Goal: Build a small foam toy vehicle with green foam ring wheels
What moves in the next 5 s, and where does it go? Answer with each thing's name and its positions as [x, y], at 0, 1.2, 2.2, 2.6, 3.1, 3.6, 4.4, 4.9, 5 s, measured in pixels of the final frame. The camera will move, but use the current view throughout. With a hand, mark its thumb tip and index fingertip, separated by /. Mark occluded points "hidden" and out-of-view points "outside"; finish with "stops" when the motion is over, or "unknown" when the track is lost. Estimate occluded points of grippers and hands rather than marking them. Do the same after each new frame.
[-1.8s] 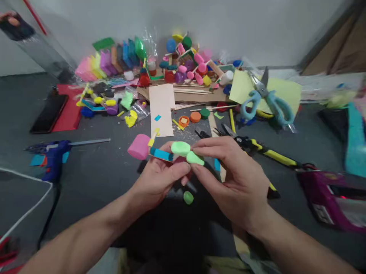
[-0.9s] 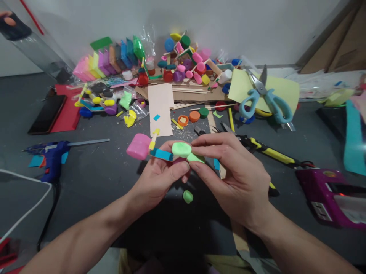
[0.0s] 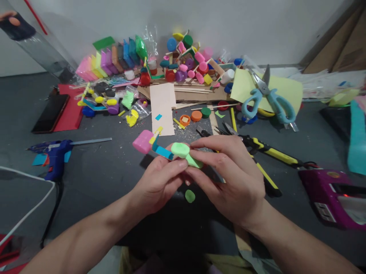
toy scooter with pink wheels, blue frame and green seats: [166, 154] [173, 157] [173, 154] [170, 153] [167, 153] [167, 152] [175, 156] [183, 162] [185, 164]
left hand: [193, 157]/[192, 155] [194, 160]/[210, 162] [194, 165]/[204, 153] [199, 170]/[205, 144] [197, 167]/[202, 139] [199, 166]/[199, 131] [195, 165]/[209, 167] [204, 174]/[209, 188] [207, 179]/[211, 192]
right hand: [188, 163]/[188, 158] [195, 174]/[194, 167] [198, 177]/[202, 157] [197, 172]/[196, 160] [192, 172]/[195, 159] [188, 174]/[194, 150] [195, 171]/[200, 154] [210, 165]/[202, 152] [209, 164]/[200, 158]

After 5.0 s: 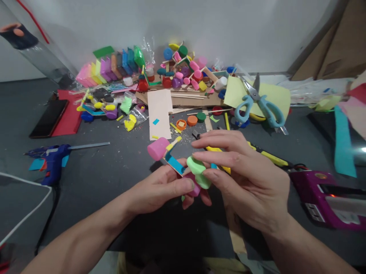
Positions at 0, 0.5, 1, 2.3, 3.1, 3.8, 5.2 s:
toy scooter with pink wheels, blue frame and green seats: [180, 167] [180, 168] [172, 162] [179, 166] [182, 169] [180, 168] [168, 162]
left hand: [199, 181]/[204, 194] [199, 182]/[212, 190] [187, 169]/[201, 176] [182, 163]/[205, 177] [184, 166]/[202, 203] [187, 178]/[200, 193] [187, 173]/[198, 164]
right hand: [201, 167]/[192, 161] [207, 168]/[195, 155] [193, 181]/[198, 162] [202, 184]/[203, 178] [205, 190]/[194, 181] [199, 193]/[193, 184] [198, 170]/[195, 165]

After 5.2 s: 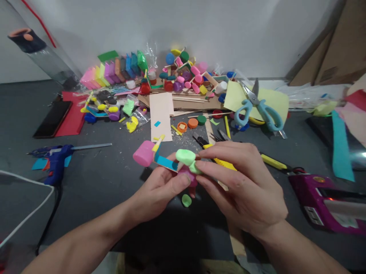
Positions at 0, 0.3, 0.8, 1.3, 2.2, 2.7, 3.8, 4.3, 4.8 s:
toy scooter with pink wheels, blue frame and green seats: [169, 163] [169, 163] [157, 153] [145, 148] [138, 142] [139, 142] [141, 144] [139, 146] [138, 143]
yellow utility knife: [220, 161] [220, 161] [217, 153] [217, 144] [232, 154] [233, 152] [232, 156] [234, 159] [236, 158]
left hand: [188, 174]/[198, 166] [188, 170]/[198, 157] [179, 156]/[189, 149] [177, 152]/[177, 136] [168, 156]/[166, 133] [169, 155]/[167, 134] [170, 162]/[171, 131] [170, 170]/[175, 133] [167, 163]/[174, 134]
right hand: [199, 171]/[196, 166] [204, 172]/[200, 162] [210, 152]/[215, 153] [218, 150]/[221, 147] [231, 160]/[222, 140] [231, 160]/[223, 142] [232, 158]/[219, 149] [232, 163]/[219, 156] [237, 158]/[224, 152]

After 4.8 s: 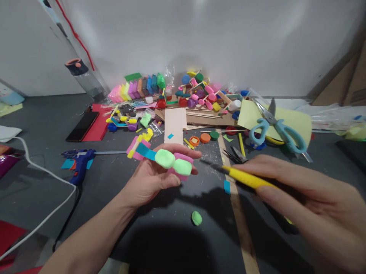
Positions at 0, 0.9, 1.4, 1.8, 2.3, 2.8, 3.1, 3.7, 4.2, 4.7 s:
toy scooter with pink wheels, blue frame and green seats: [158, 157] [158, 157] [158, 156] [159, 153] [159, 153] [166, 153] [170, 159] [181, 174] [187, 178] [171, 164]
yellow utility knife: [249, 180] [234, 177] [233, 175] [239, 175] [240, 177] [235, 157] [221, 168] stops
left hand: [183, 178]/[190, 151] [186, 169]/[182, 155] [186, 167]/[181, 155] [172, 153]/[183, 159] [174, 152]/[186, 161] [175, 153]/[187, 156] [178, 169]/[193, 158] [196, 187]/[210, 182] [202, 195]/[210, 192] [187, 175]/[199, 166]
right hand: [251, 180]/[237, 173] [245, 181]/[229, 179] [241, 177]/[226, 178] [249, 180]/[234, 174] [244, 182]/[228, 169] [234, 162]/[231, 152] [223, 172]/[222, 170] [212, 217]/[202, 176] [206, 209]/[198, 190] [223, 175]/[226, 175]

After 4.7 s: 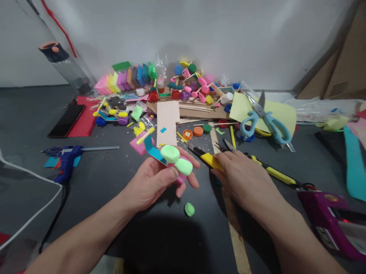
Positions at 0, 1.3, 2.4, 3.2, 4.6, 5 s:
toy scooter with pink wheels, blue frame and green seats: [162, 158] [149, 151] [159, 151] [175, 166] [178, 168] [180, 169]
yellow utility knife: [213, 161] [232, 174] [223, 155] [241, 173] stops
left hand: [179, 167]/[192, 158] [179, 153]/[172, 147] [174, 152]/[186, 151] [186, 181]/[203, 175] [193, 183]/[203, 180] [190, 182]/[204, 176]
right hand: [215, 167]/[218, 167] [229, 182]/[219, 158] [223, 160]/[220, 152] [211, 212]/[188, 165] [202, 182]/[197, 167] [207, 191]/[200, 172]

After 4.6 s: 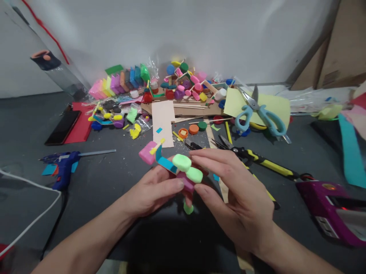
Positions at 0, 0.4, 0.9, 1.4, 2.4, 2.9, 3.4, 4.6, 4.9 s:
toy scooter with pink wheels, blue frame and green seats: [172, 166] [173, 167] [168, 161] [167, 160] [174, 167] [175, 169] [174, 168] [179, 175] [175, 168]
yellow utility knife: [230, 166] [230, 166] [230, 166] [230, 166] [230, 166] [230, 166] [230, 166] [230, 166] [212, 157]
left hand: [186, 180]/[197, 177] [182, 179]/[197, 172] [179, 176]/[190, 152] [183, 172]/[191, 149] [191, 177]/[203, 169] [192, 182]/[196, 169] [191, 180]/[200, 163] [193, 191]/[210, 184] [178, 173]/[198, 179]
right hand: [196, 179]/[189, 164] [201, 187]/[191, 169] [201, 204]/[185, 158] [186, 237]/[202, 151] [195, 176]/[191, 164] [199, 170]/[197, 169] [195, 175]/[196, 164] [195, 192]/[196, 176] [213, 157]/[210, 153]

